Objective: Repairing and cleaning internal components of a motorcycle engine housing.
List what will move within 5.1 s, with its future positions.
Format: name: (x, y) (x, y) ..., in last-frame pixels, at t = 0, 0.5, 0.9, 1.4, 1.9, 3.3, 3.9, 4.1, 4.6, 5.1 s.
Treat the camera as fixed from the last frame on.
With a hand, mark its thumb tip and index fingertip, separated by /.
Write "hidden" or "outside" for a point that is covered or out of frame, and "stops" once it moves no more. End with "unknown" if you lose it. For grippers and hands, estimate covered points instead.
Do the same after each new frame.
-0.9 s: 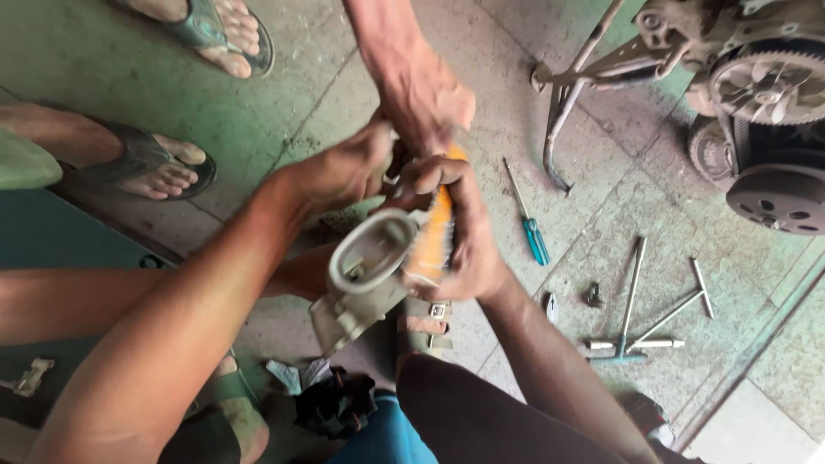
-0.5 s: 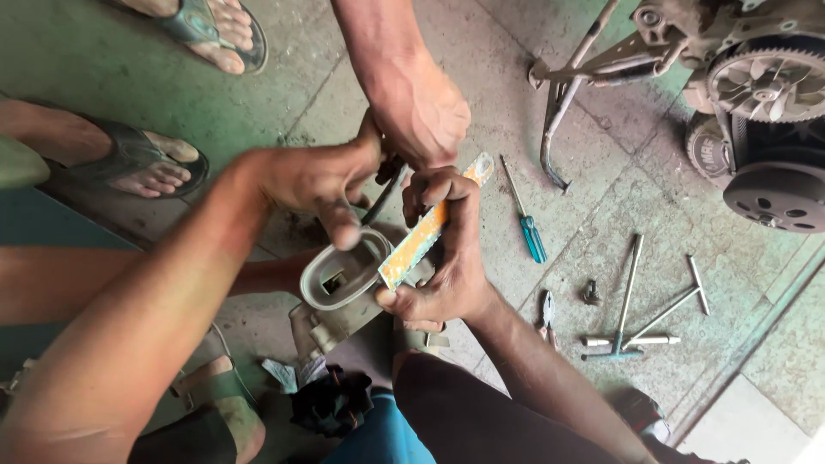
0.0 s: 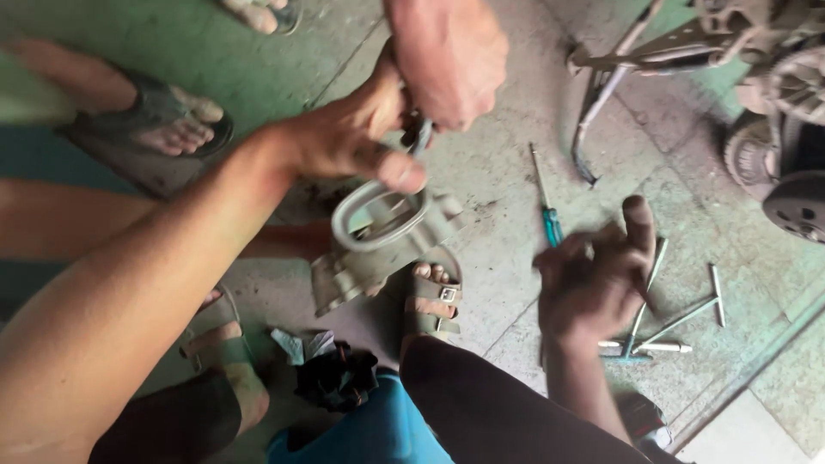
orange hacksaw blade: (632, 281) (515, 290) (479, 321) (490, 294) (484, 295) (644, 311) (490, 249) (491, 246) (464, 241) (471, 240)
grey metal engine housing cover: (380, 245) (379, 243) (380, 240) (385, 243) (386, 240) (372, 224) (372, 222) (373, 220) (370, 232) (371, 214)
left hand: (408, 189)/(425, 24) (409, 177)/(421, 33) (411, 177)/(426, 41) (415, 181)/(424, 46) (414, 178)/(433, 71) (392, 139)/(411, 12) (394, 146)/(424, 6) (401, 147)/(422, 69) (403, 152)/(428, 119) (392, 139)/(421, 8)
right hand: (626, 253)/(622, 204) (474, 288)/(472, 258) (429, 271)/(442, 274) (429, 252)/(444, 254) (429, 249)/(441, 250) (568, 307)/(561, 276) (446, 226)/(436, 217) (445, 221)/(435, 214) (432, 225)/(422, 219) (414, 218)/(410, 216)

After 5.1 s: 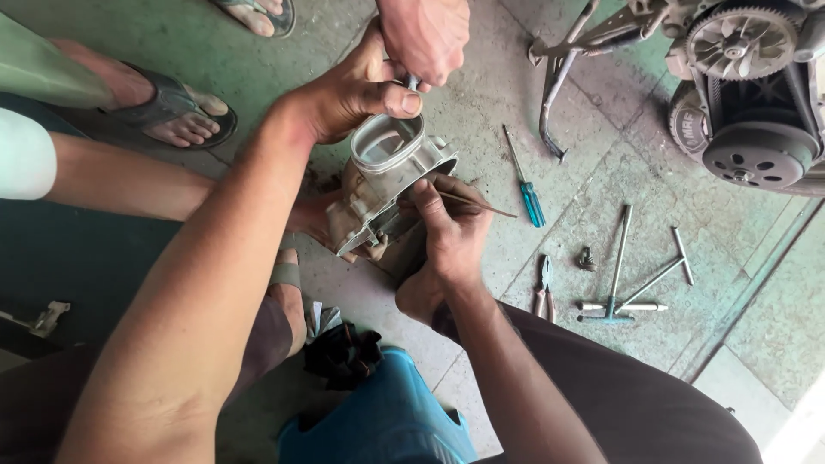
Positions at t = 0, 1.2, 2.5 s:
orange hacksaw blade: (472, 204) (466, 197) (495, 202)
left hand: (409, 108)/(421, 17) (402, 116)/(416, 98) (397, 118)/(423, 94)
right hand: (422, 186)/(418, 188) (421, 182)/(413, 182) (444, 186)/(441, 177)

